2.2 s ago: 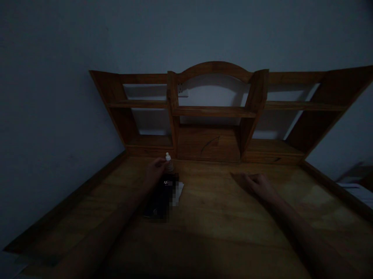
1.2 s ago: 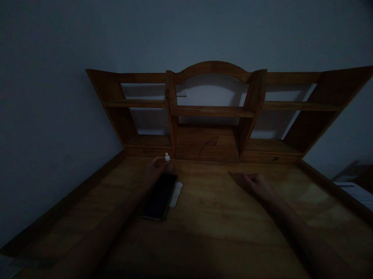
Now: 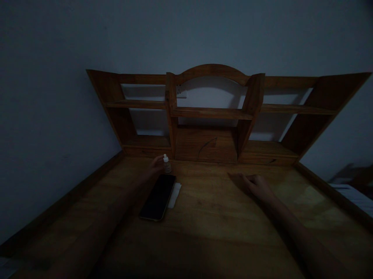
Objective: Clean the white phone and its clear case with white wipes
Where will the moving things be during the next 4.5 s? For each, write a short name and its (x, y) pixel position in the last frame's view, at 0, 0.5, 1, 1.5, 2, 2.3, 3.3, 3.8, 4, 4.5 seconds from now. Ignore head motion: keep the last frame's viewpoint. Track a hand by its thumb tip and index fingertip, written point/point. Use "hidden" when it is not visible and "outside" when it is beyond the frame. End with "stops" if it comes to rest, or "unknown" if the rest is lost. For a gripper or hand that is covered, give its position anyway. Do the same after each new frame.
small clear dropper bottle with white cap: (167, 165) (167, 152) (203, 150) (210, 157) (210, 157) (207, 155) (168, 160) (166, 164) stops
left hand: (166, 166)/(166, 157) (170, 157)/(164, 142) (211, 150)/(211, 131) (217, 161)/(217, 139) (218, 160)/(217, 140) (215, 160)/(215, 139) (173, 166)/(172, 158) (171, 169)/(170, 162) (170, 170)/(170, 162) (169, 161)/(167, 157)

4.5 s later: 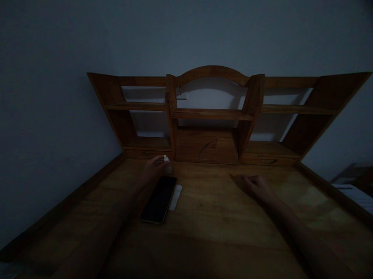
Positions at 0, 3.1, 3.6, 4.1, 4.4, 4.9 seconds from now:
smartphone in a clear case: (159, 199) (215, 190) (212, 187) (214, 192) stops
left hand: (170, 163)/(168, 159) (224, 183)/(215, 187) (210, 177)/(211, 175) (200, 172)/(206, 189) (200, 176)/(208, 187) (196, 171)/(206, 183)

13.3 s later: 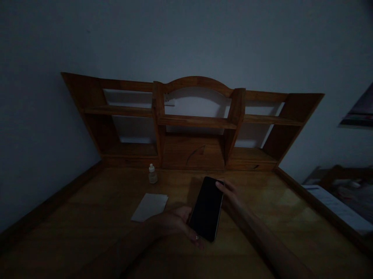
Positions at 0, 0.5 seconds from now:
left hand: (196, 242)/(207, 226) (196, 197)/(209, 218)

